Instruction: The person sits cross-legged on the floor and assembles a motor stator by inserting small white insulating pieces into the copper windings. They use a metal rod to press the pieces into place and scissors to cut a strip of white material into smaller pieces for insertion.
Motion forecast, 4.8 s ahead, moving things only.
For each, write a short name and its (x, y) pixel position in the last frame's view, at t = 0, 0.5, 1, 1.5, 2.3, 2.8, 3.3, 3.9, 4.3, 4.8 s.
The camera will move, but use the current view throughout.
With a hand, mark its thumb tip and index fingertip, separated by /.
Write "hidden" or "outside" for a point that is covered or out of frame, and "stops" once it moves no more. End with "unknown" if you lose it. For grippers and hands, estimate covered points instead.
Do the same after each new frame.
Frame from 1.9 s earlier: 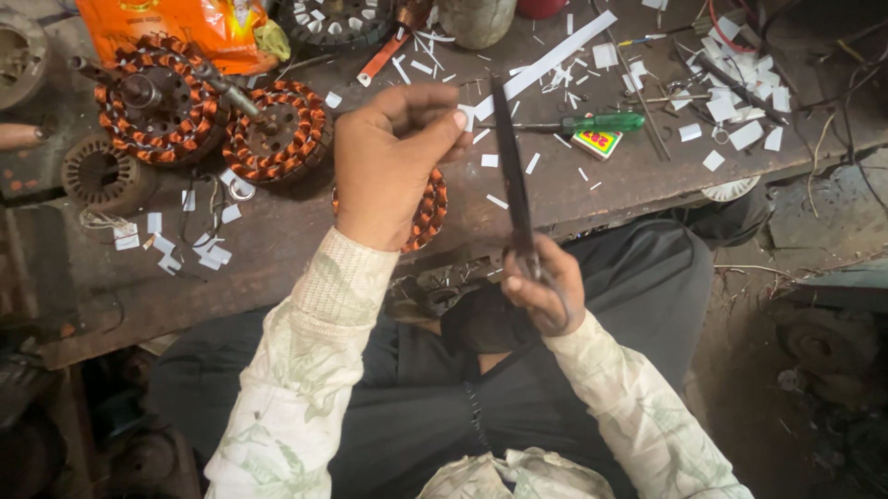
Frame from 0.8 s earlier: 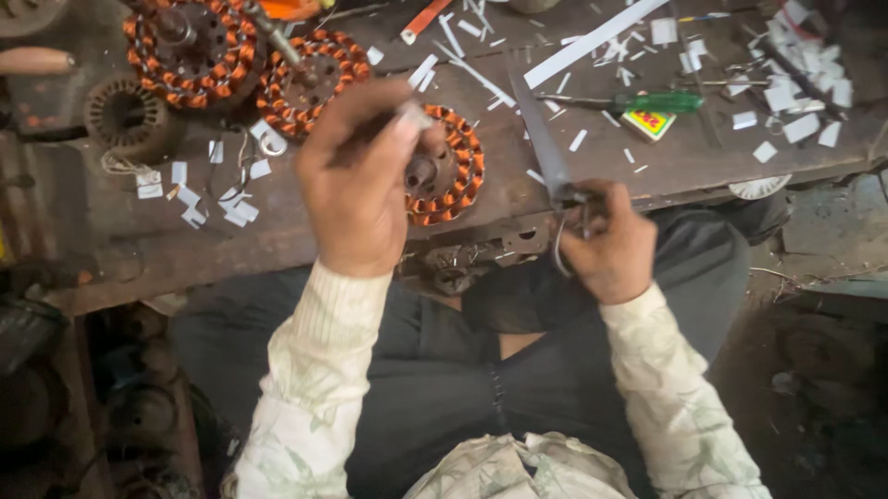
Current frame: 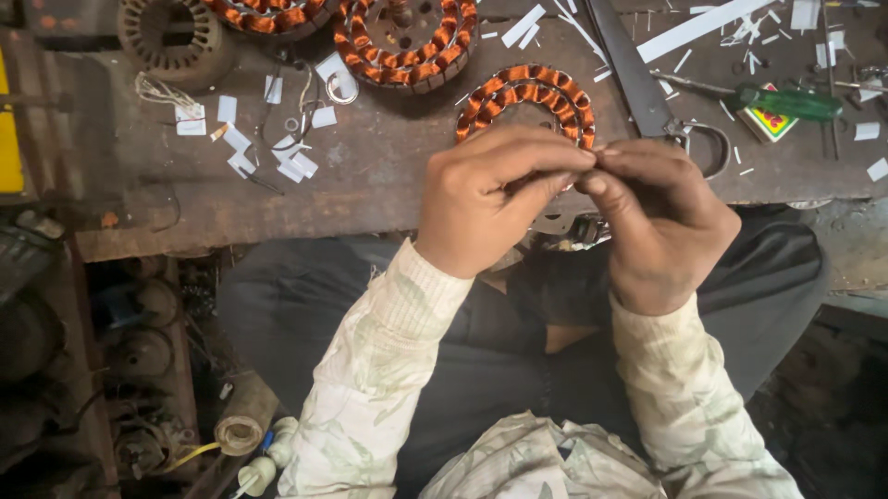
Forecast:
small white insulating piece: (563, 151) (571, 164) (593, 182) (577, 248) (557, 232) hidden hidden hidden hidden hidden
left hand: (567, 171)/(580, 152) (558, 167)/(569, 131) (571, 184)/(587, 156) (558, 175)/(578, 145) (555, 174)/(577, 138) (569, 192)/(604, 111) (542, 154)/(588, 113) (563, 173)/(600, 103) (559, 171)/(594, 102) (556, 170)/(594, 101)
right hand: (591, 171)/(610, 160) (695, 187)/(810, 214) (604, 183)/(618, 181) (591, 250)/(596, 231) (562, 236)/(589, 184) (528, 263)/(524, 244) (615, 323)/(627, 302) (575, 195)/(586, 182) (584, 193)/(591, 182) (568, 200)/(573, 178)

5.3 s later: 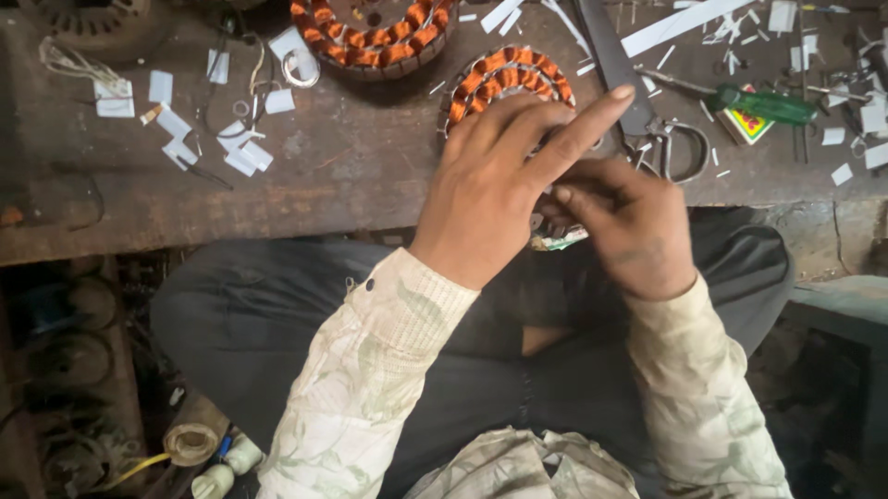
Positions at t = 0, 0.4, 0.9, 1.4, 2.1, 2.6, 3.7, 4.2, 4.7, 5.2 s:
large metal scissors: (633, 108) (633, 108) (633, 108) (633, 108) (633, 108) (633, 108) (657, 136) (650, 231) (658, 215) (657, 224)
copper-wound stator with shaft: (509, 111) (522, 106) (525, 110) (526, 117) (516, 132) (521, 119) stops
long white insulation strip: (681, 22) (681, 22) (681, 22) (681, 22) (681, 22) hidden (565, 24) outside (867, 62) outside
left hand: (560, 179)/(616, 97) (549, 173)/(634, 104) (544, 178)/(634, 114) (535, 182)/(630, 111) (533, 167)/(565, 139) (541, 185)/(550, 150) (475, 124)/(457, 91) (738, 55)/(733, 13) (744, 131)/(744, 89) (753, 130)/(765, 87)
right hand: (565, 191)/(559, 176) (563, 180)/(574, 173) (564, 190)/(573, 191) (570, 186)/(578, 190) (725, 105)/(742, 91) unknown

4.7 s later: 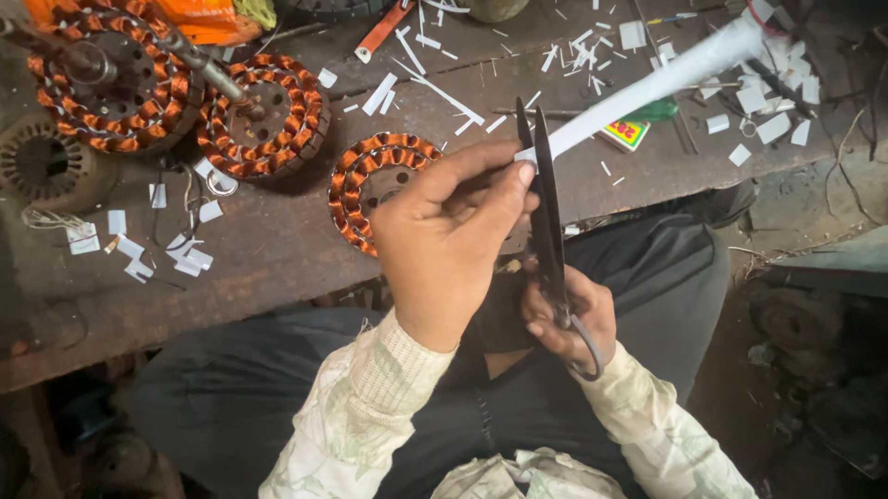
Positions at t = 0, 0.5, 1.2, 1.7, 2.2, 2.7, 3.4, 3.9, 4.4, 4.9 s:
large metal scissors: (551, 243) (552, 251) (555, 260) (547, 259) (550, 260) (548, 212) (525, 150) stops
long white insulation strip: (645, 91) (517, 42) (517, 42) (517, 42) (517, 42) (517, 42) hidden hidden hidden hidden
small white insulating piece: hidden (525, 168) (525, 174) (520, 177) (524, 182) (519, 242) (545, 312) (521, 317) (487, 332) (472, 271)
left hand: (517, 180)/(512, 148) (514, 180)/(512, 148) (515, 185)/(511, 156) (508, 192)/(502, 168) (516, 201)/(506, 176) (520, 256)/(508, 225) (539, 319)/(535, 309) (490, 328)/(483, 316) (423, 296)/(435, 279) (343, 195)/(333, 172)
right hand: (531, 331)/(528, 266) (535, 331)/(529, 268) (543, 339)/(531, 270) (527, 337)/(516, 259) (530, 337)/(522, 268) (530, 286)/(564, 232) (563, 249)/(560, 229) (531, 321)/(533, 312) (496, 334)/(495, 318) (479, 271)/(476, 255)

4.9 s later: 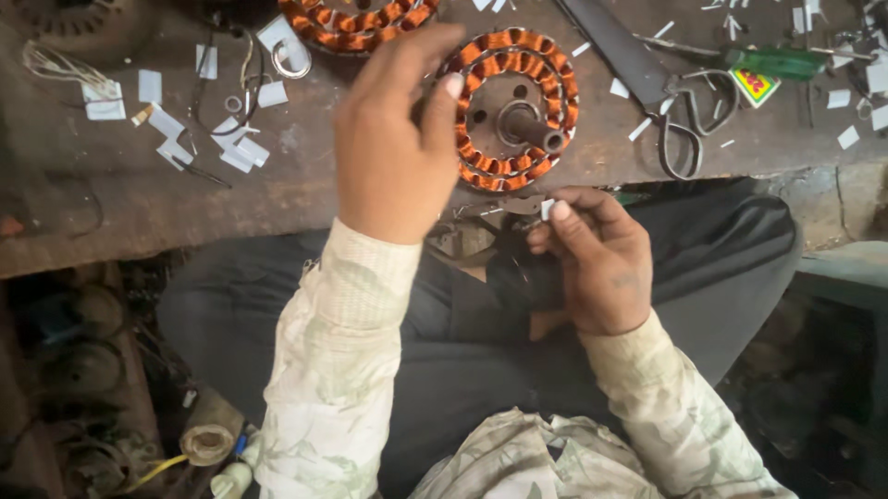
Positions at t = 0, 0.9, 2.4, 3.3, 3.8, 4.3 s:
copper-wound stator with shaft: (508, 111) (499, 113) (482, 118) (487, 114) (492, 117) (500, 121)
left hand: (447, 78)/(447, 41) (461, 110)/(444, 56) (454, 120)/(436, 51) (461, 115)/(441, 45) stops
right hand: (559, 210)/(556, 193) (559, 223)/(546, 193) (548, 170)/(536, 151) (562, 158)/(565, 149) (561, 156)/(571, 152) (566, 167)/(570, 168)

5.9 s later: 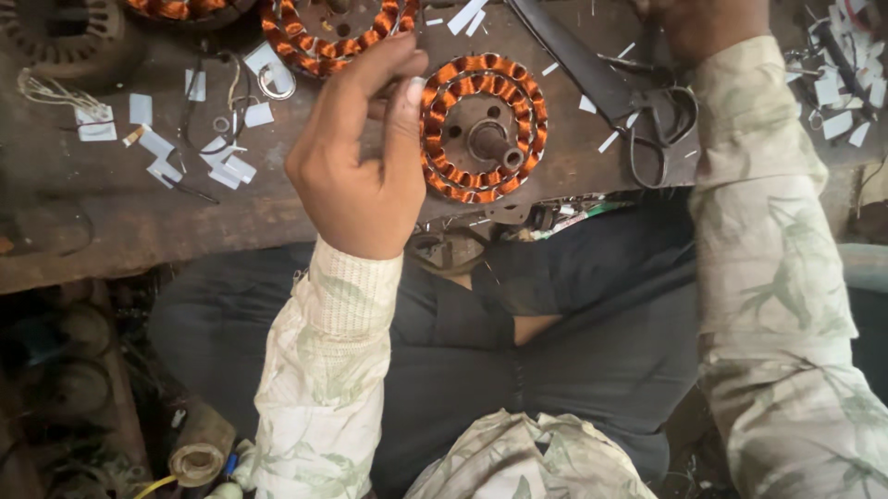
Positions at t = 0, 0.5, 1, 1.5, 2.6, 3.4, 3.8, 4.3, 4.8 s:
large metal scissors: (610, 91) (610, 91) (610, 91) (612, 70) (641, 247) (610, 227) (613, 226) (652, 149) (609, 92)
long white insulation strip: hidden (603, 206) (570, 203) (568, 27) (719, 56) (657, 83) stops
small white insulating piece: hidden hidden hidden hidden hidden (651, 103) (647, 113) (657, 234) (643, 269)
left hand: (411, 80)/(401, 52) (539, 204)/(554, 171) (522, 194)/(540, 170) (363, 88)/(343, 60) (675, 98)/(668, 73) (645, 109)/(639, 93) (640, 111)/(639, 94) (654, 234)/(670, 221) (627, 273)/(627, 260)

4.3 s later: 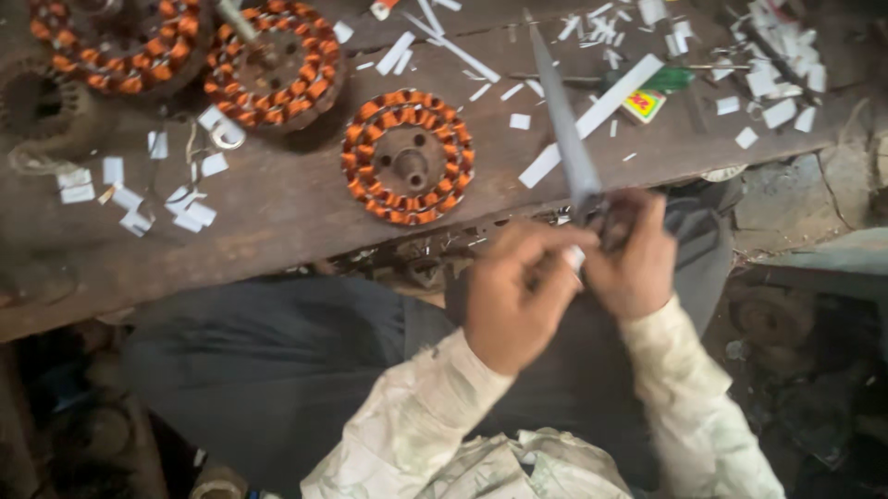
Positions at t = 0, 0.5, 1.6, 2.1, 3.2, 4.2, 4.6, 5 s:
large metal scissors: (580, 173) (530, 128) stops
small white insulating piece: (573, 258) (571, 290) (503, 288) hidden hidden hidden hidden hidden
left hand: (570, 258)/(583, 244) (558, 295)/(556, 283) (455, 260)/(443, 231) (452, 262)/(456, 231) (451, 192)/(438, 161) (441, 193)/(432, 165) stops
right hand: (571, 228)/(617, 192) (579, 189)/(586, 163) (512, 293)/(511, 279) (496, 304)/(488, 292) (465, 198)/(473, 187) (445, 209)/(444, 188) (432, 196)/(440, 182) (436, 210)/(438, 192)

